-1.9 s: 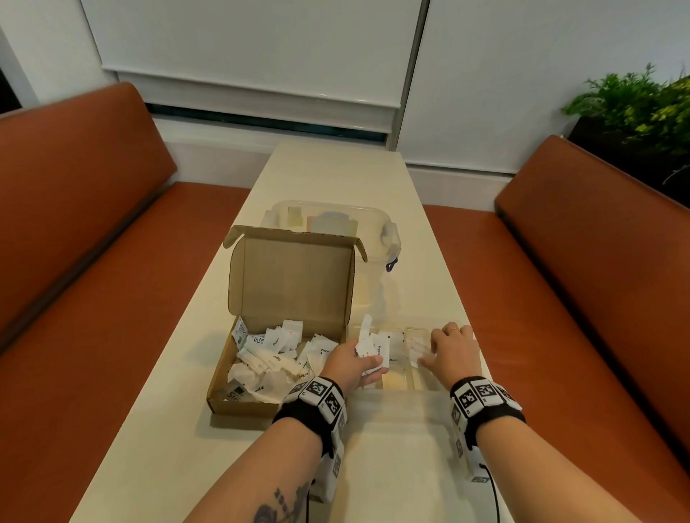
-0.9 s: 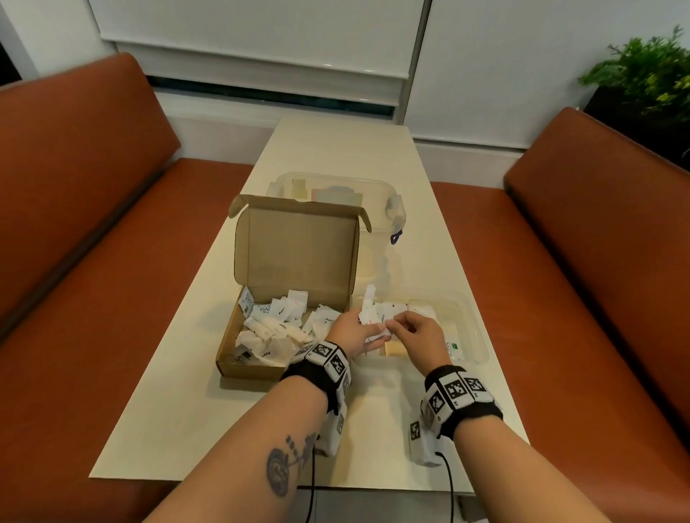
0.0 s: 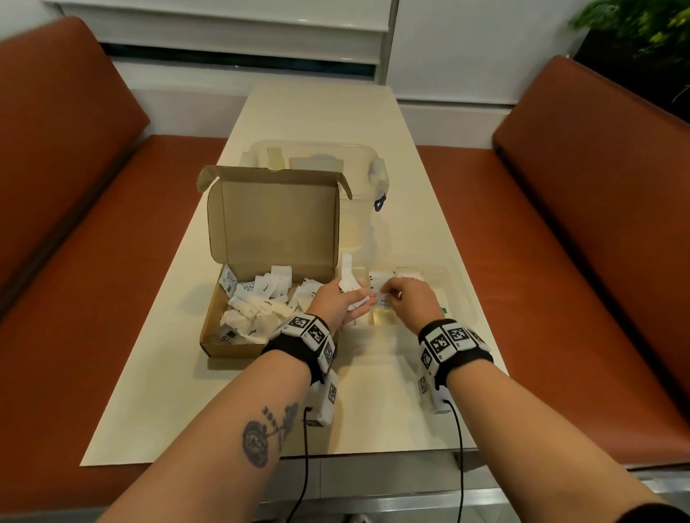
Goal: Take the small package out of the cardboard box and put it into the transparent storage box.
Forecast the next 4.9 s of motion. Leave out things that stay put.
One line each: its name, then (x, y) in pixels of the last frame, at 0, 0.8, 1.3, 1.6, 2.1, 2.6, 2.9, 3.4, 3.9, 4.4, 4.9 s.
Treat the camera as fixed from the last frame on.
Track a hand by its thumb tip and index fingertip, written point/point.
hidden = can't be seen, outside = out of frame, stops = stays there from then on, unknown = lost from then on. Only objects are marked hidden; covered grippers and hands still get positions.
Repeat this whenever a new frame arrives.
white sachet with red print: hidden hidden hidden (364, 291) (426, 277) (408, 280) (408, 280) (410, 280) hidden hidden hidden
white stick packet: (347, 267) (347, 268) (354, 269) (356, 270) (350, 273) (346, 274) (347, 273) (349, 272) (366, 273) (368, 265) hidden
left hand: (365, 290)/(365, 285) (366, 292)/(366, 286) (374, 293)/(370, 286) (375, 293)/(374, 287) (362, 287)/(354, 286) (354, 277)/(363, 288) (355, 277)/(364, 288) (359, 280)/(365, 287) (376, 277)/(380, 288) (344, 273)/(345, 281) (343, 315)/(330, 313)
right hand: (391, 294)/(383, 291) (396, 294)/(391, 292) (375, 278)/(374, 285) (362, 286)/(365, 286) (433, 277)/(430, 271) (419, 292)/(413, 290) (421, 294)/(415, 292) (419, 293)/(417, 292) (365, 256)/(371, 272) (366, 261)/(372, 259) (354, 289)/(354, 279)

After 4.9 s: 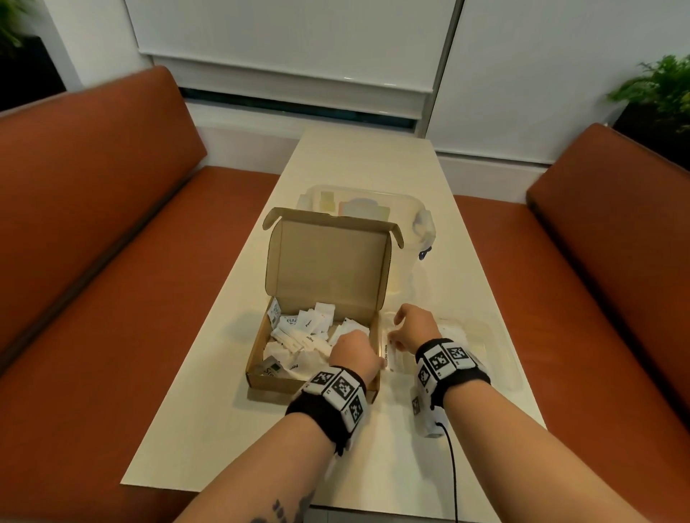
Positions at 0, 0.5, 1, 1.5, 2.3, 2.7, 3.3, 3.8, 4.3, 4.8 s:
large bunch of white packets: hidden hidden hidden hidden hidden hidden hidden (319, 320) (306, 302) (306, 291)
left hand: (384, 360)/(369, 356) (384, 361)/(369, 358) (384, 362)/(370, 357) (383, 362)/(370, 358) (306, 372)/(328, 334) (315, 378)/(319, 339) (315, 367)/(312, 340) (327, 321)/(319, 316) (306, 293)/(303, 291) (317, 296)/(319, 289)
right hand: (394, 334)/(395, 325) (393, 346)/(392, 325) (386, 364)/(385, 336) (382, 358)/(385, 338) (382, 329)/(375, 327) (380, 336)/(377, 309) (379, 330)/(376, 312) (360, 309)/(360, 302) (330, 306)/(335, 300) (312, 306)/(316, 293)

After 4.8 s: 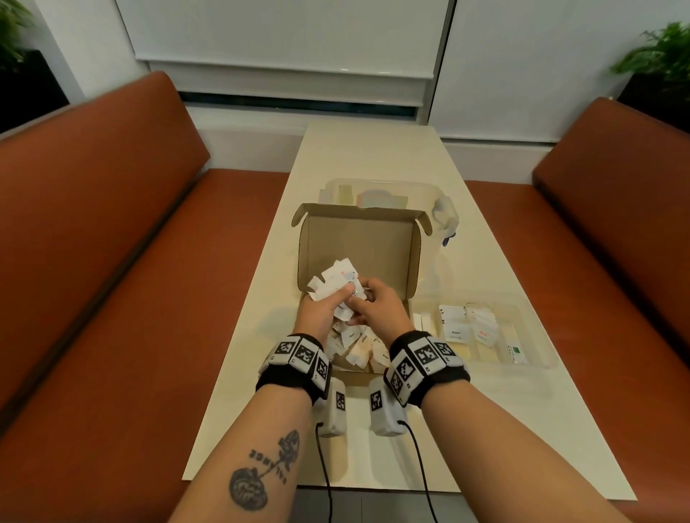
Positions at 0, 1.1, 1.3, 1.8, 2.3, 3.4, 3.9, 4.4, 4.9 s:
large bunch of white packets: (339, 284) (337, 278) (340, 282) (345, 288) (328, 286) (422, 305) (424, 295) (411, 302) (382, 301)
white stick packet: hidden (368, 298) (368, 302) (379, 279) (343, 300) (442, 324) (444, 315) (451, 305) (420, 333)
Stevia sachet with green logo: hidden (349, 280) (351, 281) (354, 286) hidden hidden hidden (423, 299) (397, 299)
left hand: (351, 288)/(351, 281) (342, 271)/(344, 265) (345, 273)/(345, 266) (348, 278)/(350, 272) (344, 284)/(350, 278) (447, 313)/(439, 306) (447, 300)/(438, 292) (424, 297)/(418, 291) (394, 294)/(386, 289)
right hand: (347, 298)/(348, 286) (357, 302)/(354, 297) (357, 309)/(357, 302) (370, 268)/(375, 275) (345, 282)/(345, 276) (453, 310)/(449, 306) (453, 292)/(447, 296) (463, 282)/(458, 285) (431, 308)/(423, 307)

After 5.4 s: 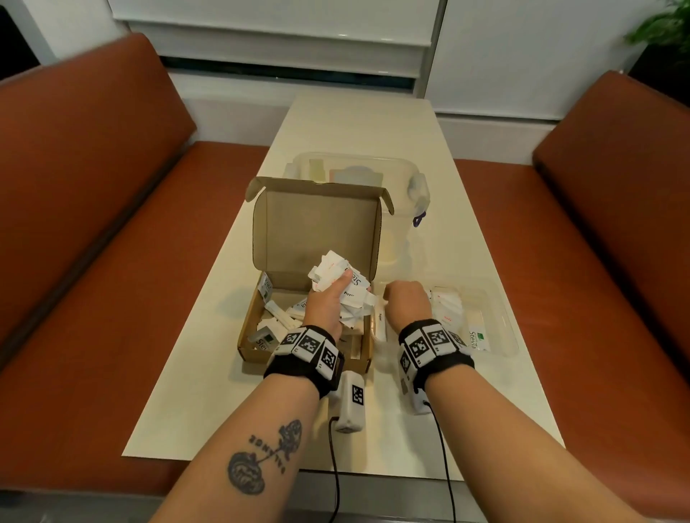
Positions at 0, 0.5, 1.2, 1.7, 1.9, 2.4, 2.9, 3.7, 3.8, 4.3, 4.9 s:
large bunch of white packets: (342, 283) (348, 284) (356, 282) (357, 274) (358, 273) (357, 279) (358, 289) (368, 296) stops
white sachet with dark print: hidden hidden hidden (372, 290) (376, 293) (373, 302) (405, 290) (418, 313) stops
Stevia sachet with green logo: (356, 281) (362, 284) (372, 288) (372, 287) (373, 287) (373, 285) (369, 291) (380, 296) (380, 296) (381, 298) (387, 294)
left hand: (352, 277)/(349, 270) (358, 278)/(355, 272) (367, 278)/(361, 272) (372, 275)/(370, 265) (373, 275)/(371, 266) (372, 275)/(370, 267) (364, 279)/(363, 274) (373, 284)/(371, 278) (374, 284)/(371, 278) (376, 288)/(374, 281) (372, 289)/(371, 285)
right hand: (396, 294)/(388, 297) (397, 308)/(394, 303) (389, 291)/(382, 286) (370, 286)/(375, 283) (371, 297)/(374, 282) (370, 306)/(377, 302) (410, 294)/(415, 289) (428, 319)/(424, 306) (431, 321)/(427, 311) (412, 299)/(414, 305) (390, 302)/(401, 303)

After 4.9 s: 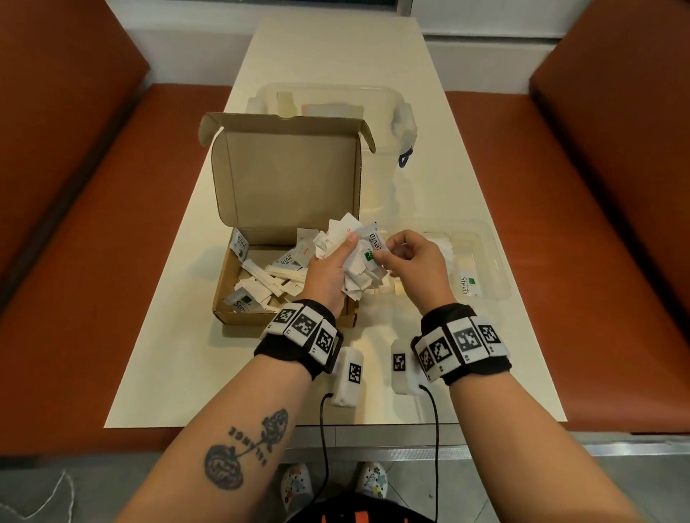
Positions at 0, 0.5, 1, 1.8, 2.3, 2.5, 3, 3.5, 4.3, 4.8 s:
large bunch of white packets: (349, 252) (361, 252) (362, 252) (390, 253) (385, 253) (382, 253) (376, 256) (370, 255) (368, 259) (367, 259)
Stevia sachet with green logo: (370, 245) (457, 229) (474, 244) hidden hidden hidden hidden (466, 261) hidden hidden
white sachet with red print: hidden (369, 239) (369, 239) (397, 241) (392, 242) (388, 241) (383, 245) (376, 245) (447, 242) (444, 253)
left hand: (355, 240)/(354, 236) (367, 238)/(369, 235) (367, 238)/(366, 235) (395, 238)/(389, 234) (391, 238)/(397, 243) (387, 238)/(389, 235) (383, 239)/(382, 237) (382, 243)/(382, 244) (377, 246)/(372, 241) (376, 248)/(369, 246)
right hand: (375, 253)/(386, 253) (441, 245)/(457, 210) (481, 245)/(483, 231) (479, 258)/(464, 254) (476, 257)/(464, 259) (480, 256)/(471, 259) (465, 245)/(452, 237) (385, 230)/(383, 224) (461, 241)/(456, 228) (453, 250)/(454, 254)

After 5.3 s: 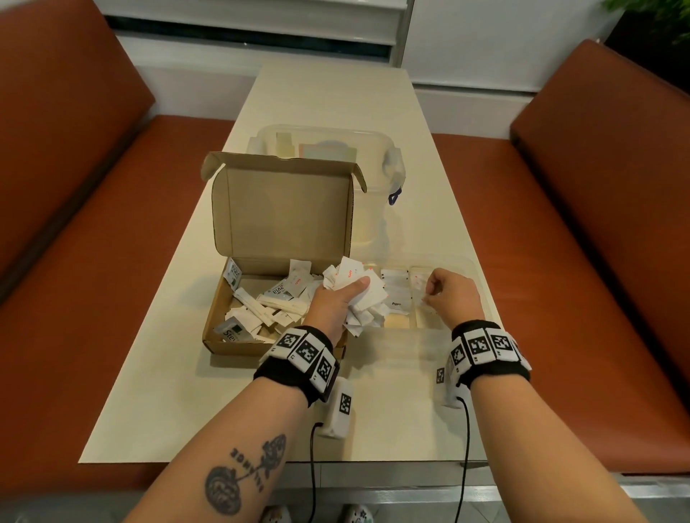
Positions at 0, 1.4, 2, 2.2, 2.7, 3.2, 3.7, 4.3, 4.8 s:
white sachet with red print: (350, 273) (359, 273) (393, 255) (435, 262) (428, 290) (424, 286) (424, 288) (423, 289) (427, 292)
left hand: (366, 282)/(361, 277) (377, 283)/(373, 282) (374, 284)/(371, 289) stops
right hand: (431, 300)/(429, 295) (367, 265)/(365, 262) (404, 250)/(407, 239) (441, 263)/(440, 244) (432, 297)/(430, 290) (433, 301)/(433, 294) (432, 307)/(432, 295) (437, 296)/(428, 286) (433, 300)/(429, 283)

